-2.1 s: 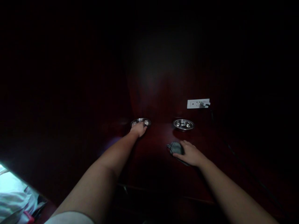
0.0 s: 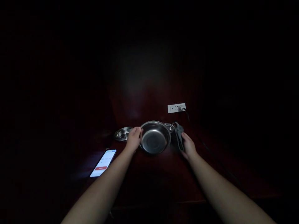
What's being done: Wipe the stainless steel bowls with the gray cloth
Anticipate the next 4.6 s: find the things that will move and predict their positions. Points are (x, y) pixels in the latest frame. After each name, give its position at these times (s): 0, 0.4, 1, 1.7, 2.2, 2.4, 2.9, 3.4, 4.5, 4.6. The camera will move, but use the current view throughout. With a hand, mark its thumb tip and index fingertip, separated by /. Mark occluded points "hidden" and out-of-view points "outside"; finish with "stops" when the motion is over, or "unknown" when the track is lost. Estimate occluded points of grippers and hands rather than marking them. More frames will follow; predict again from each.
stainless steel bowl: (155, 138) (161, 144) (160, 142) (155, 139) (159, 139) (160, 141) (162, 143) stops
gray cloth: (179, 136) (179, 138) (170, 139) (156, 148) (161, 153) (161, 145) (162, 141) (160, 146) (163, 137) (163, 135)
left hand: (141, 127)/(143, 130) (147, 135)/(150, 137) (147, 137)/(150, 139) (145, 135)/(156, 136) (153, 145)/(155, 141) (154, 145)/(156, 140) stops
right hand: (181, 133)/(177, 132) (178, 133)/(175, 132) (171, 130)/(169, 135) (157, 148)/(162, 149) (157, 146)/(159, 150) (161, 138)/(163, 141) (164, 135)/(164, 136) (162, 145)/(159, 142) (167, 141)/(165, 135) (168, 140)/(166, 136)

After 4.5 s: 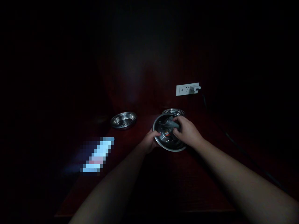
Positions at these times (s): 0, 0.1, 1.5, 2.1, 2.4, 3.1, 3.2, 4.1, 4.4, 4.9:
stainless steel bowl: (170, 132) (170, 132) (168, 130) (169, 131) (169, 131) (168, 129) (169, 129) (167, 128) (163, 125) (167, 127)
gray cloth: (171, 124) (172, 123) (166, 133) (167, 137) (174, 130) (168, 143) (167, 145) (178, 138) (187, 134) (174, 144)
left hand: (160, 134)/(163, 127) (160, 134)/(163, 127) (160, 132)/(161, 126) (160, 130)/(161, 126) (159, 129)/(162, 126) (155, 126)/(164, 127) (155, 126)/(164, 126) (154, 124)/(163, 125) (150, 122)/(154, 122) (154, 123)/(157, 122)
right hand: (176, 130)/(173, 123) (177, 128)/(175, 124) (167, 132)/(164, 129) (165, 135)/(167, 138) (173, 123)/(172, 125) unknown

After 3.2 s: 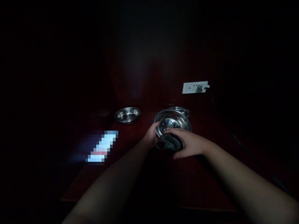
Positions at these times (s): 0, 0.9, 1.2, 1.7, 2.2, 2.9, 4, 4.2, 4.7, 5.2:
stainless steel bowl: (172, 126) (171, 126) (167, 122) (171, 124) (175, 130) (169, 124) (171, 121) (167, 120) (171, 120) (177, 121)
gray cloth: (170, 142) (182, 136) (193, 133) (178, 141) (178, 133) (170, 131) (167, 129) (170, 131) (176, 133) (179, 135)
left hand: (159, 122)/(168, 123) (158, 121)/(167, 122) (154, 119)/(158, 118) (158, 120)/(161, 119) (166, 126)/(168, 123) (160, 127)/(160, 119) (165, 130)/(162, 117) (162, 128)/(159, 118) (166, 130)/(160, 118) (172, 134)/(169, 115)
right hand: (175, 158)/(164, 135) (175, 145)/(185, 131) (196, 119)/(184, 127) (175, 128)/(177, 128) (180, 122)/(182, 118) (165, 149)/(168, 128) (165, 139)/(165, 127) (173, 128)/(173, 120) (176, 125)/(186, 114) (179, 125)/(185, 118)

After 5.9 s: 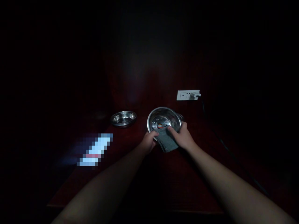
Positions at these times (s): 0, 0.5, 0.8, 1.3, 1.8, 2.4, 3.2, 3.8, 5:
stainless steel bowl: (164, 124) (163, 127) (163, 127) (163, 128) (163, 127) (164, 128) (165, 128) (170, 131) (170, 131)
gray cloth: (167, 139) (159, 142) (159, 142) (160, 139) (159, 140) (164, 142) (159, 141) (164, 150) (168, 153)
left hand: (159, 134)/(159, 127) (156, 131)/(158, 131) (155, 130)/(157, 130) (161, 132)/(158, 126) (158, 133)/(156, 126) (159, 132)/(158, 126) (158, 126)/(160, 125) (162, 131)/(165, 131) (162, 137)/(164, 134)
right hand: (169, 128)/(179, 120) (161, 145)/(154, 136) (161, 148)/(155, 138) (162, 145)/(156, 141) (161, 147)/(154, 141) (168, 151)/(159, 142) (159, 150)/(154, 138) (161, 139)/(158, 141) (163, 144)/(165, 148)

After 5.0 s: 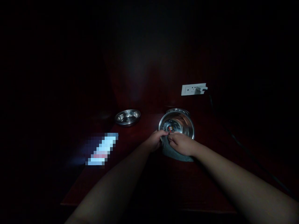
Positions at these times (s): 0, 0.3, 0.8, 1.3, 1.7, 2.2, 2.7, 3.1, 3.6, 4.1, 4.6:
right hand: (170, 142)/(171, 146) (171, 142)/(173, 146) (171, 141)/(172, 141) (176, 138)/(175, 138) (178, 137)/(174, 136) (171, 136)/(174, 137) (171, 141)/(172, 142) (173, 141)/(174, 142) (170, 138)/(171, 140) (170, 139)/(170, 141) (173, 140)/(175, 142)

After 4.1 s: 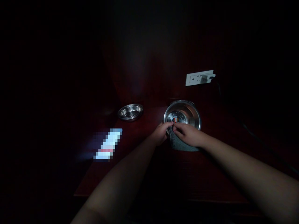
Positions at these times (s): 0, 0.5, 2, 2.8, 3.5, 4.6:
left hand: (174, 123)/(175, 122) (173, 125)/(176, 123) (176, 131)/(177, 124) stops

